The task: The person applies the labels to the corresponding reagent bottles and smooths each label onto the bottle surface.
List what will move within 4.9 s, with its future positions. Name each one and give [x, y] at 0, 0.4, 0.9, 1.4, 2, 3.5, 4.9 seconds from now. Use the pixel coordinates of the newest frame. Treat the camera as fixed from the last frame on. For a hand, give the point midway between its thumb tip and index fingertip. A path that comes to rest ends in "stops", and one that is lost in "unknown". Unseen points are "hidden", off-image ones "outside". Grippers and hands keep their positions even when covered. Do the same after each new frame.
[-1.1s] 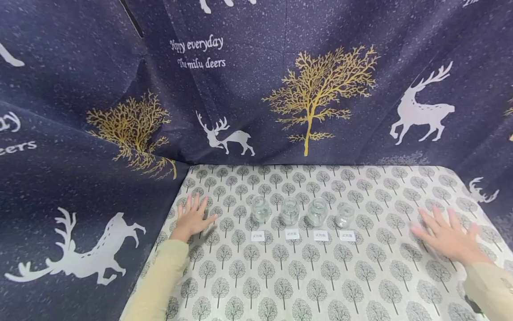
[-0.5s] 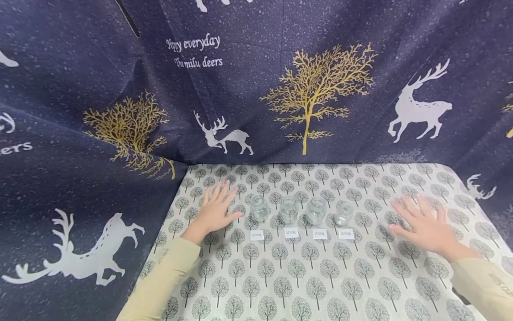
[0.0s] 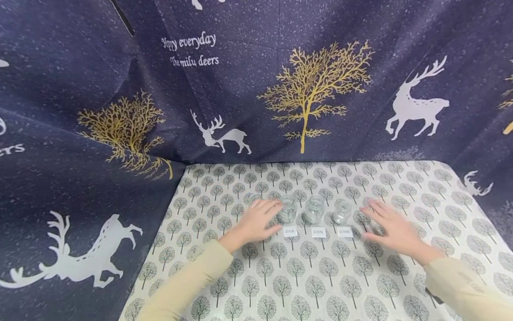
left hand: [284, 216] [316, 228] [330, 231] [338, 229] [340, 230] [339, 232] [345, 225]
right hand: [362, 222] [354, 223] [352, 227] [348, 229] [347, 232] [347, 233] [354, 232]

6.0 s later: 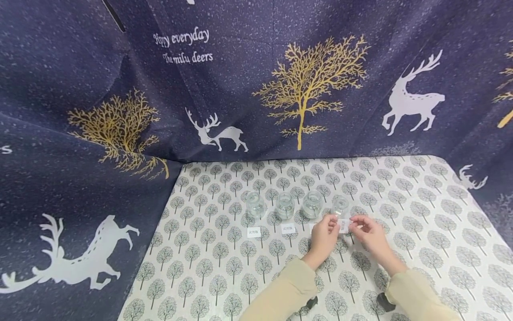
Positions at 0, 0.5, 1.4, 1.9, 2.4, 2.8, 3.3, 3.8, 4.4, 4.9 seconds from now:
small white printed label: [344, 226] [345, 227] [346, 228] [346, 229] [347, 230] [348, 231] [349, 231] [350, 230] [352, 229] [355, 229]
left hand: [339, 223] [341, 225] [344, 227] [342, 227] [344, 225] [345, 223] [346, 226] [347, 231] stops
right hand: [350, 225] [350, 225] [351, 226] [351, 228] [353, 230] [354, 231] [355, 233] [354, 234] [356, 232] [362, 228]

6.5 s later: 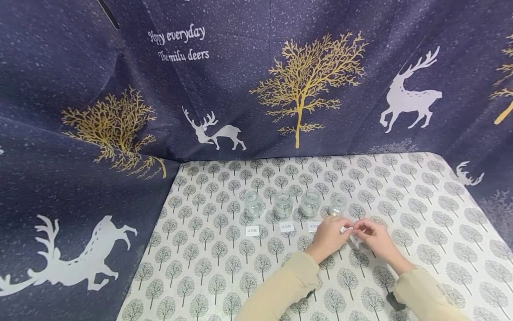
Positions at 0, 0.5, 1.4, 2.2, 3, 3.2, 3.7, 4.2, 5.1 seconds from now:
small white printed label: [349, 229] [350, 226] [342, 219] [340, 216] stops
left hand: [354, 228] [345, 225] [337, 218] [336, 214] [333, 210] [334, 207] [337, 204] stops
right hand: [354, 232] [355, 226] [347, 218] [347, 213] [347, 212] [347, 209] [344, 205] [347, 205] [341, 206]

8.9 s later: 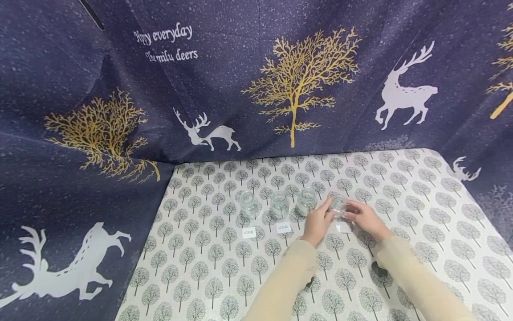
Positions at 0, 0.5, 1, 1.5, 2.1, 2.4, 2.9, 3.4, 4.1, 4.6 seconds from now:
left hand: [335, 203] [333, 203] [323, 217] [310, 224] [309, 229] [309, 229] [309, 228] [308, 226] [309, 221] [310, 218]
right hand: [344, 207] [346, 205] [342, 213] [316, 223] stops

